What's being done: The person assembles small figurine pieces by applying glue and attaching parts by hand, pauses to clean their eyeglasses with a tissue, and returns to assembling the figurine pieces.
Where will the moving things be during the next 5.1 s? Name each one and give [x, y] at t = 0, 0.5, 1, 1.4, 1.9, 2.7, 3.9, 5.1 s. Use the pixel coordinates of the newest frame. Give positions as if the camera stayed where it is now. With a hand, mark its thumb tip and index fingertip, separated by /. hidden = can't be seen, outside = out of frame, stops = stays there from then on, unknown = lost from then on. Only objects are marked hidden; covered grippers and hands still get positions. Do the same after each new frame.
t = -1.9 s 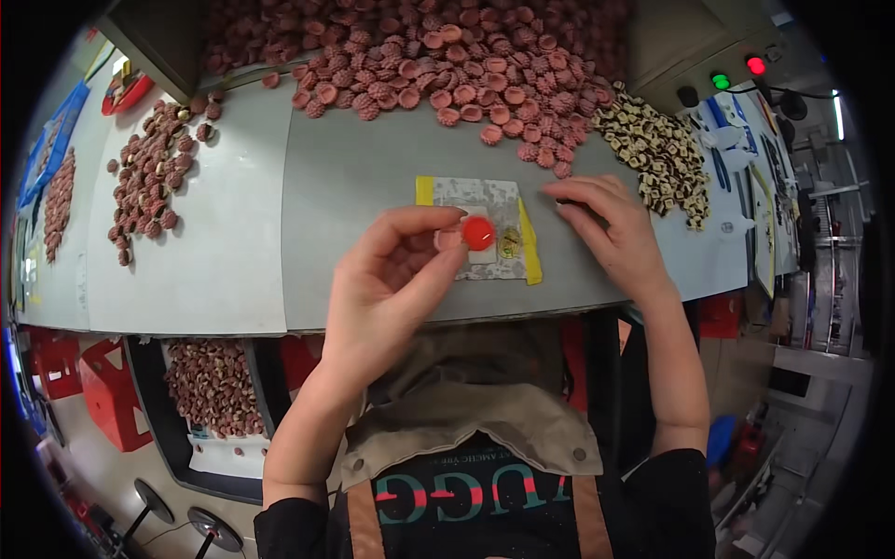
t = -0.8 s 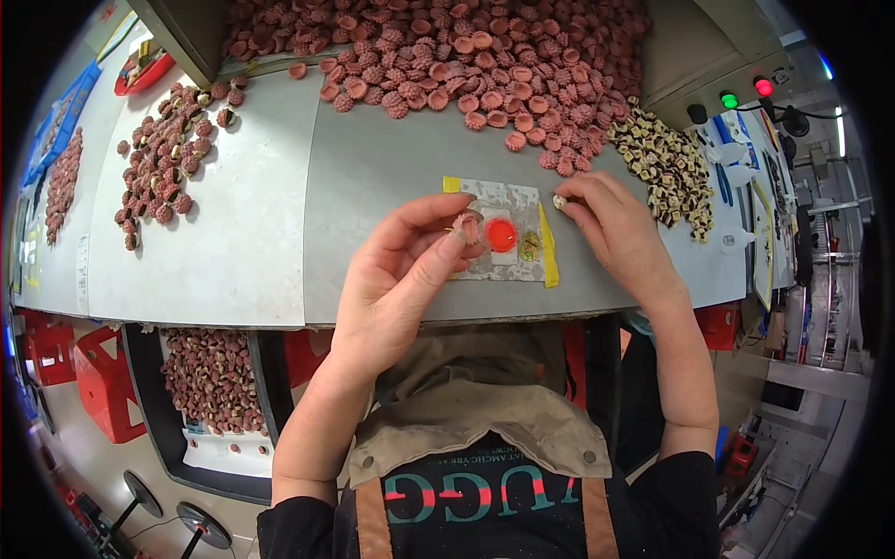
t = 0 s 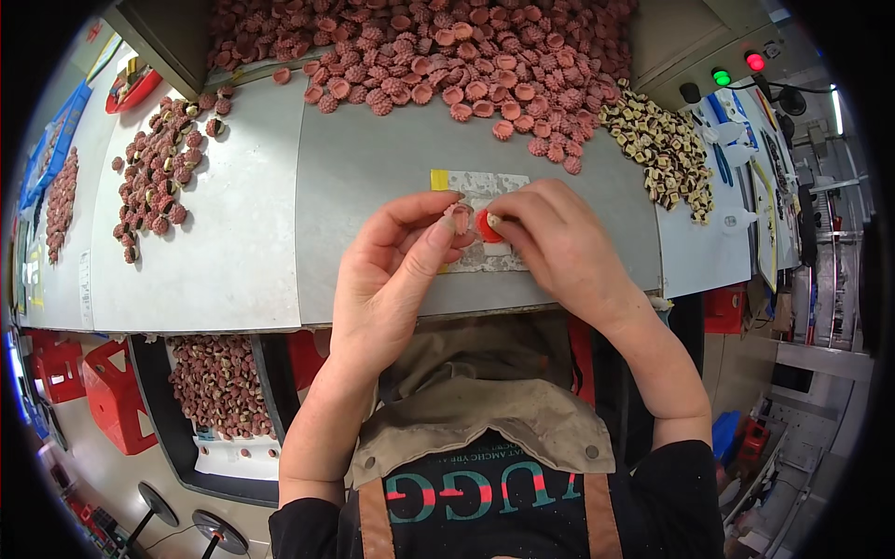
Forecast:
pink textured figurine cap: [459, 221] [485, 228] [491, 237] [497, 234] [502, 264] hidden hidden hidden
cream and brown figurine head: [494, 219] [498, 229] [501, 239] [504, 235] [511, 267] hidden hidden hidden
cream and brown figurine head: hidden hidden hidden hidden hidden hidden [567, 219] [497, 219]
left hand: [444, 230]/[445, 197] [477, 240]/[482, 212] [484, 248]/[485, 220] [485, 247]/[485, 222] [497, 270]/[482, 208] [417, 235]/[409, 194] [458, 225]/[460, 189] [435, 231]/[450, 198]
right hand: [509, 227]/[505, 209] [507, 243]/[507, 218] [510, 249]/[517, 224] [520, 238]/[522, 220] [491, 280]/[509, 238] [545, 250]/[560, 218] [571, 236]/[562, 216] [511, 232]/[506, 215]

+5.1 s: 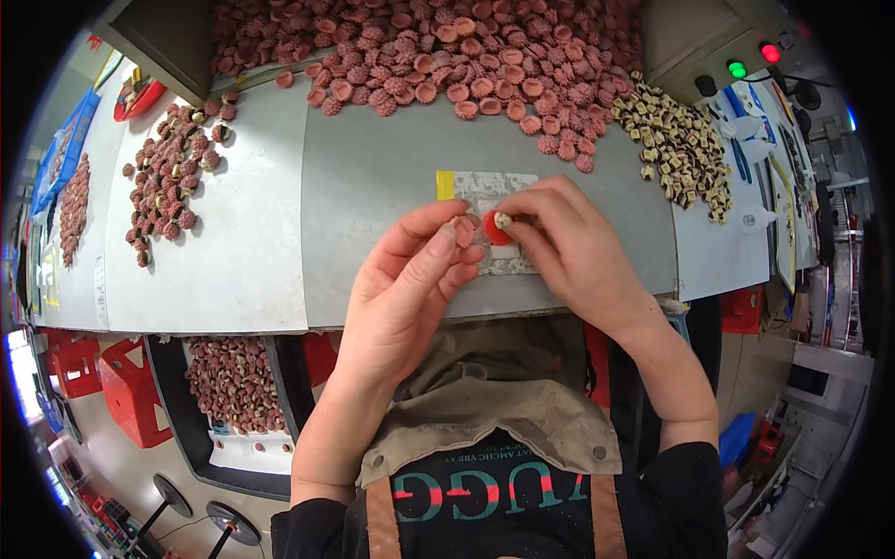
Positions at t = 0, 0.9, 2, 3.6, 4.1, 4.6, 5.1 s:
pink textured figurine cap: [463, 231] [505, 247] [519, 264] hidden hidden hidden hidden
cream and brown figurine head: [502, 221] [515, 250] [528, 266] hidden hidden hidden hidden
pink textured figurine cap: hidden hidden hidden [430, 215] [458, 235] [448, 236] [484, 246]
cream and brown figurine head: hidden hidden hidden [591, 225] [500, 222] [501, 220] [501, 244]
left hand: [434, 235]/[451, 200] [496, 260]/[487, 215] [527, 283]/[505, 224] [406, 218]/[424, 185] [437, 239]/[456, 201] [426, 243]/[439, 203] [460, 249]/[468, 219]
right hand: [516, 234]/[511, 217] [503, 270]/[520, 226] [511, 272]/[536, 246] [604, 233]/[597, 214] [511, 235]/[507, 216] [516, 231]/[511, 208] [510, 254]/[501, 225]

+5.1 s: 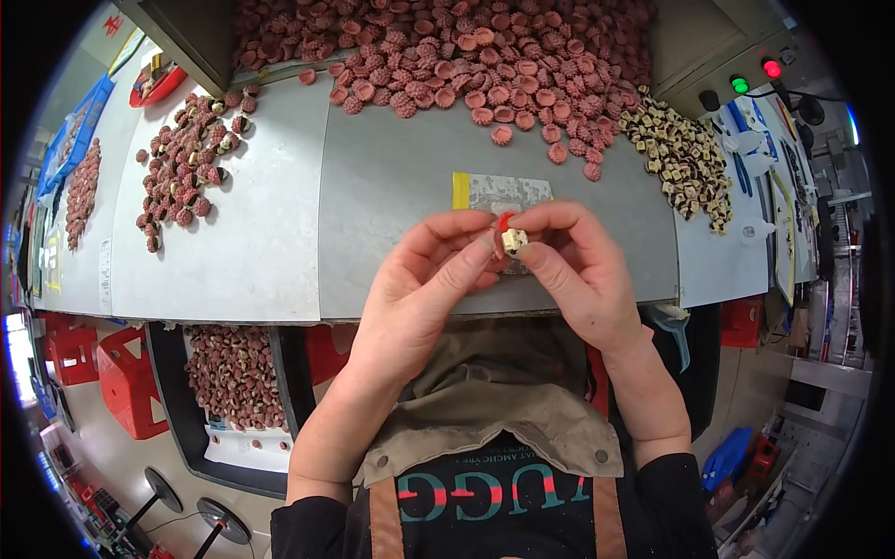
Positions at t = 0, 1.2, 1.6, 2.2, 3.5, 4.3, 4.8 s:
pink textured figurine cap: [499, 243] [506, 265] hidden hidden hidden hidden hidden
cream and brown figurine head: [515, 242] [515, 268] hidden hidden hidden hidden hidden
pink textured figurine cap: hidden hidden hidden hidden [460, 224] [471, 224] [508, 236]
cream and brown figurine head: hidden hidden hidden [602, 211] [515, 226] [506, 223] [522, 236]
left hand: [477, 244]/[484, 217] [504, 273]/[491, 219] [262, 155]/[257, 127] [452, 159]/[456, 150] [433, 223]/[458, 192] [460, 234]/[465, 199] [490, 241]/[498, 215]
right hand: [524, 251]/[516, 224] [510, 274]/[526, 240] [641, 153]/[646, 134] [592, 222]/[603, 205] [530, 238]/[533, 214] [521, 232]/[514, 213] [536, 242]/[529, 221]

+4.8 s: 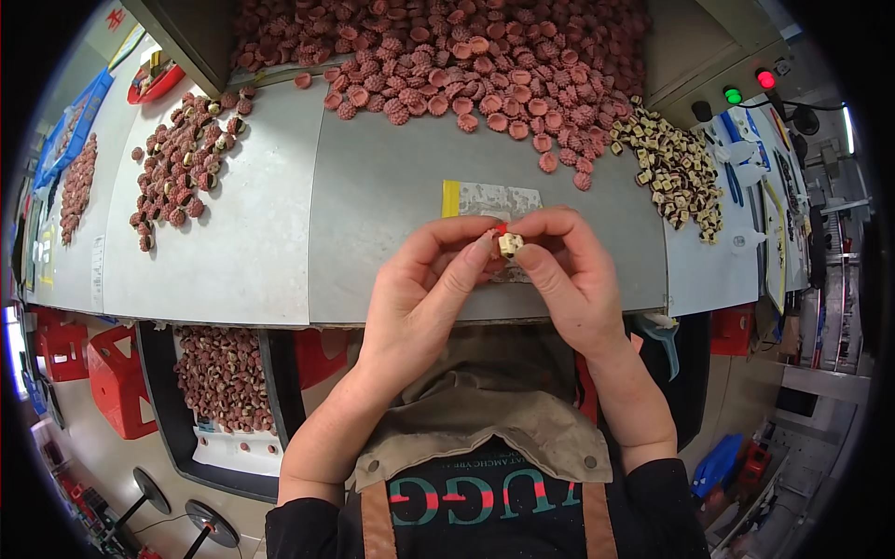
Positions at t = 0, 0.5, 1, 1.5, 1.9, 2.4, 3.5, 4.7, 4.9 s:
pink textured figurine cap: [496, 245] [507, 267] [506, 282] hidden hidden hidden hidden hidden hidden
cream and brown figurine head: [510, 245] [516, 268] [515, 286] hidden hidden hidden hidden hidden hidden
pink textured figurine cap: hidden hidden hidden hidden hidden hidden [458, 236] [486, 240] [499, 250]
cream and brown figurine head: hidden hidden hidden hidden [638, 182] [583, 230] [500, 233] [496, 243] [505, 253]
left hand: [479, 249]/[488, 224] [500, 268]/[490, 226] [509, 298]/[503, 235] [252, 172]/[246, 152] [409, 130]/[400, 103] [411, 166]/[409, 151] [432, 235]/[453, 205] [472, 253]/[475, 225] [488, 270]/[488, 240]
right hand: [525, 250]/[517, 229] [494, 283]/[517, 245] [504, 281]/[519, 266] [648, 205]/[659, 186] [642, 191]/[644, 182] [584, 248]/[587, 226] [517, 241]/[508, 225] [505, 259]/[503, 235] [510, 267]/[514, 238]

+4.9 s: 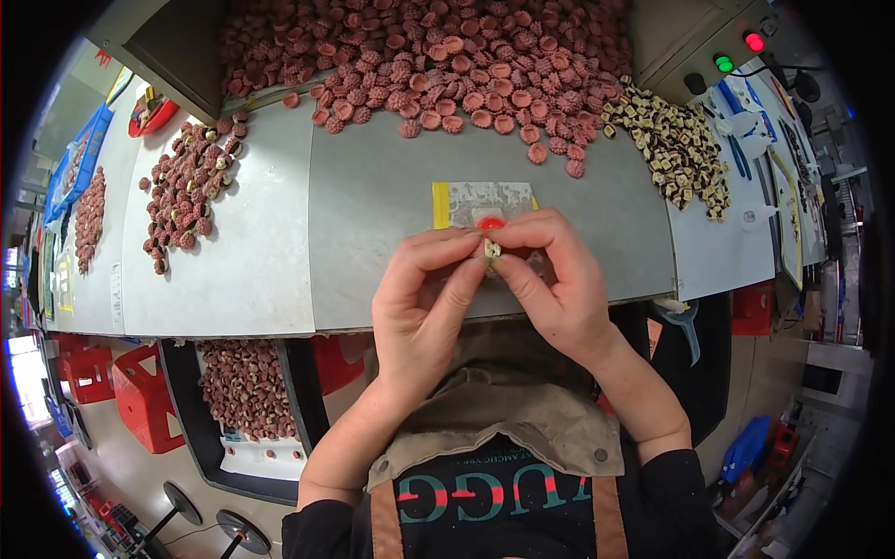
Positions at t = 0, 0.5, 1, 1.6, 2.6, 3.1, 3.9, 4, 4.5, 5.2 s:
pink textured figurine cap: [485, 247] [497, 265] [502, 266] hidden hidden hidden hidden hidden hidden hidden
cream and brown figurine head: [492, 250] [502, 270] [506, 270] hidden hidden hidden hidden hidden hidden hidden
pink textured figurine cap: hidden hidden hidden hidden [438, 229] [445, 230] [447, 229] [448, 229] [461, 236] [475, 247]
cream and brown figurine head: hidden hidden hidden hidden [581, 212] [500, 231] [490, 229] [487, 236] [508, 226] [482, 248]
left hand: [475, 268]/[473, 238] [509, 285]/[480, 219] [508, 284]/[486, 231] [481, 165]/[489, 139] [429, 232]/[437, 207] [425, 236]/[439, 203] [426, 237]/[435, 203] [427, 236]/[437, 203] [443, 238]/[459, 214] [468, 255]/[466, 217]
right hand: [499, 263]/[500, 234] [493, 281]/[502, 244] [501, 283]/[510, 244] [662, 184]/[664, 176] [593, 225]/[594, 203] [521, 236]/[513, 217] [506, 238]/[497, 219] [505, 243]/[495, 224] [517, 235]/[511, 210] [484, 267]/[489, 236]

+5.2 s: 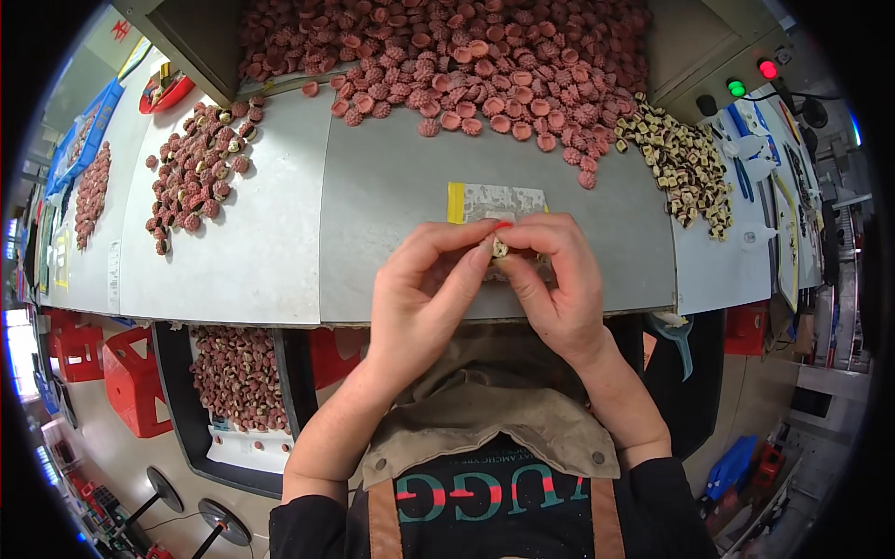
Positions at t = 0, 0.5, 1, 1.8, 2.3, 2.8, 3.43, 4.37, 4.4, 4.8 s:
pink textured figurine cap: [492, 247] [502, 270] hidden hidden hidden hidden hidden hidden hidden hidden
cream and brown figurine head: [499, 249] [510, 274] hidden hidden hidden hidden hidden hidden hidden hidden
pink textured figurine cap: hidden hidden hidden hidden [475, 243] [465, 234] [460, 236] stops
cream and brown figurine head: hidden hidden hidden [621, 220] [600, 210] [595, 215] [505, 230] [499, 238] [500, 240] [504, 232]
left hand: [485, 255]/[485, 218] [512, 288]/[489, 218] [381, 218]/[375, 185] [460, 149]/[467, 142] [472, 249]/[478, 222] [436, 230]/[464, 205] [428, 236]/[453, 207] [427, 231]/[451, 204] stops
right hand: [498, 268]/[507, 237] [487, 282]/[510, 254] [600, 235]/[619, 207] [625, 233]/[629, 216] [597, 222]/[610, 205] [605, 227]/[600, 209] [517, 243]/[512, 222] stops

